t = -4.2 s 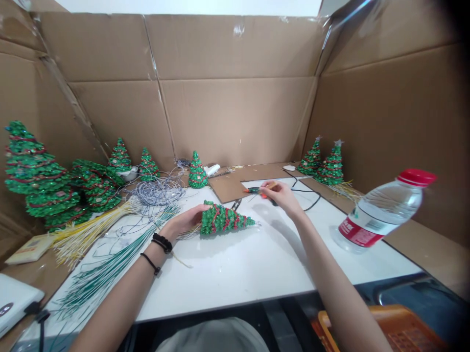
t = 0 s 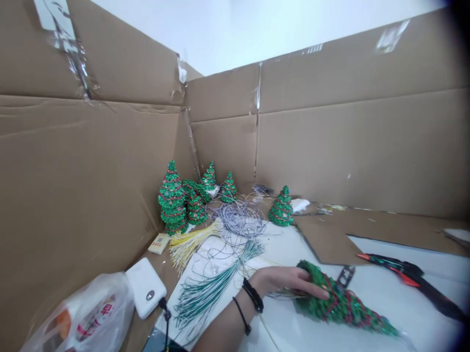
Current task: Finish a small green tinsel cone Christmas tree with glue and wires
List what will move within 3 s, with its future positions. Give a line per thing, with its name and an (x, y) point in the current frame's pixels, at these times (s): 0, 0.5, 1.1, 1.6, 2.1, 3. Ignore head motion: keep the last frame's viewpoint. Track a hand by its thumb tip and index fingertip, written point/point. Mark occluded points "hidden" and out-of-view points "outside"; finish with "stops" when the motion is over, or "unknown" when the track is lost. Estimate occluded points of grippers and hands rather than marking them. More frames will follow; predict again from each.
small green tinsel tree with star and wires at its base: (339, 304) (345, 310) (341, 297) (344, 294) (345, 293) (348, 282)
wooden-handled awl: hidden hidden (468, 319) outside outside outside
left hand: (326, 301)/(326, 300) (340, 324)/(324, 309) (332, 277)/(335, 289) (335, 276)/(328, 289) (338, 279)/(329, 292) (331, 263)/(322, 274)

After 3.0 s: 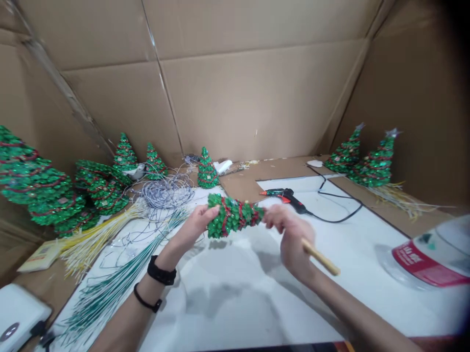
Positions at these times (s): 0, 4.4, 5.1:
small green tinsel tree with star and wires at its base: (231, 216) (321, 161) (344, 151)
wooden-handled awl: (314, 252) outside hidden
right hand: (286, 214)/(278, 234) outside/(377, 82) unknown

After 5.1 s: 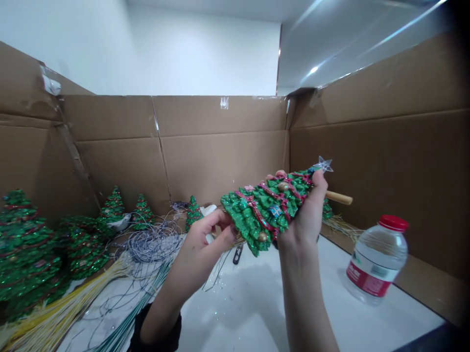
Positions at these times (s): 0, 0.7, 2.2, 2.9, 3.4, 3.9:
small green tinsel tree with star and wires at its base: (268, 206) (273, 205) (276, 206) (245, 201) (215, 248) (218, 263)
wooden-handled awl: (333, 197) (347, 201) (360, 209) (282, 259) (246, 282) (235, 306)
left hand: (239, 223)/(245, 227) (249, 229)/(247, 238) (245, 228)/(248, 207) (184, 209)/(202, 196) (211, 242)/(208, 251) (213, 259)/(210, 269)
right hand: (323, 168)/(284, 177) (338, 170)/(292, 177) (348, 174)/(297, 177) unknown

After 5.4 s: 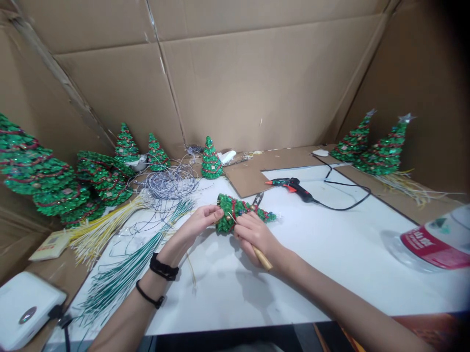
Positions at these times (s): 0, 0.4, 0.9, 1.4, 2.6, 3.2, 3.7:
wooden-handled awl: (257, 252) (260, 254) (254, 257) (254, 264) (262, 262) (264, 265) (254, 271)
right hand: (242, 238)/(242, 245) (243, 238)/(245, 246) (241, 236)/(240, 245) (240, 239)/(238, 249) (244, 241)/(247, 250) (243, 243)/(248, 249) (237, 245)/(238, 255)

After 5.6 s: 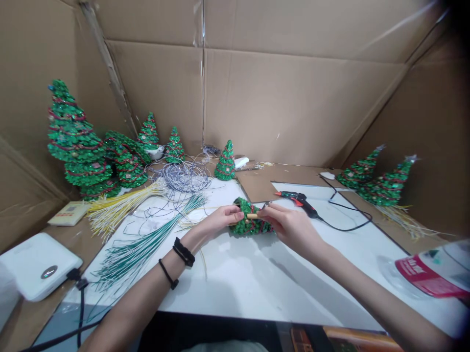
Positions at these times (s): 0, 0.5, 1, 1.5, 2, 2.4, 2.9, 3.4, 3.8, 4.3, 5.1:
wooden-handled awl: (253, 216) (260, 208) (256, 214) (262, 215) (259, 218) (258, 219) (258, 218) (258, 220) (288, 210) (295, 219) (295, 219)
right hand: (266, 214)/(261, 219) (261, 219)/(257, 206) (248, 225)/(250, 213) (270, 215)/(260, 213) (267, 219)/(261, 219) (268, 220)/(261, 221) (268, 216)/(261, 220) (268, 217)/(262, 219) (294, 210)/(290, 211) (257, 227)/(254, 218) (249, 227)/(253, 221)

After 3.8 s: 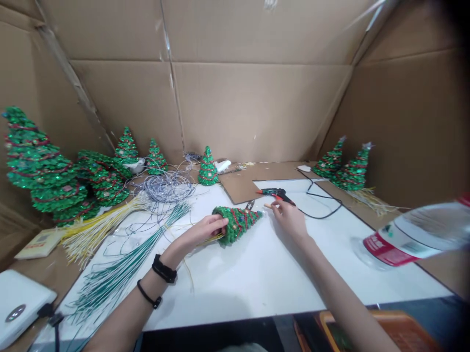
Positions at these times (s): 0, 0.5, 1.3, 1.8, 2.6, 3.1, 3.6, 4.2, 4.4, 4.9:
small green tinsel tree with star and wires at its base: (235, 222) (234, 222) (231, 221) (232, 221) (220, 204) stops
wooden-handled awl: (269, 207) (277, 216) (277, 216) (277, 216) (277, 216) (277, 216) hidden hidden hidden hidden
black and orange hot glue gun: (280, 195) (280, 195) (280, 195) (280, 195) (279, 193) (279, 187) (274, 192) (255, 211) (249, 218) (243, 209)
left hand: (231, 220)/(225, 232) (232, 220)/(225, 227) (230, 222)/(228, 226) (228, 220)/(219, 225) (218, 226)/(224, 222) (227, 234)/(225, 226) (227, 245)/(228, 232) (213, 239)/(217, 243) (215, 236)/(217, 241) (214, 233)/(221, 218)
right hand: (274, 207)/(272, 209) (237, 230)/(234, 221) (229, 231)/(233, 224) (266, 211)/(265, 205) (271, 196)/(285, 196) (276, 192)/(283, 190) (271, 199)/(276, 190) (255, 216)/(257, 209) (250, 219)/(250, 211) (247, 212)/(245, 205)

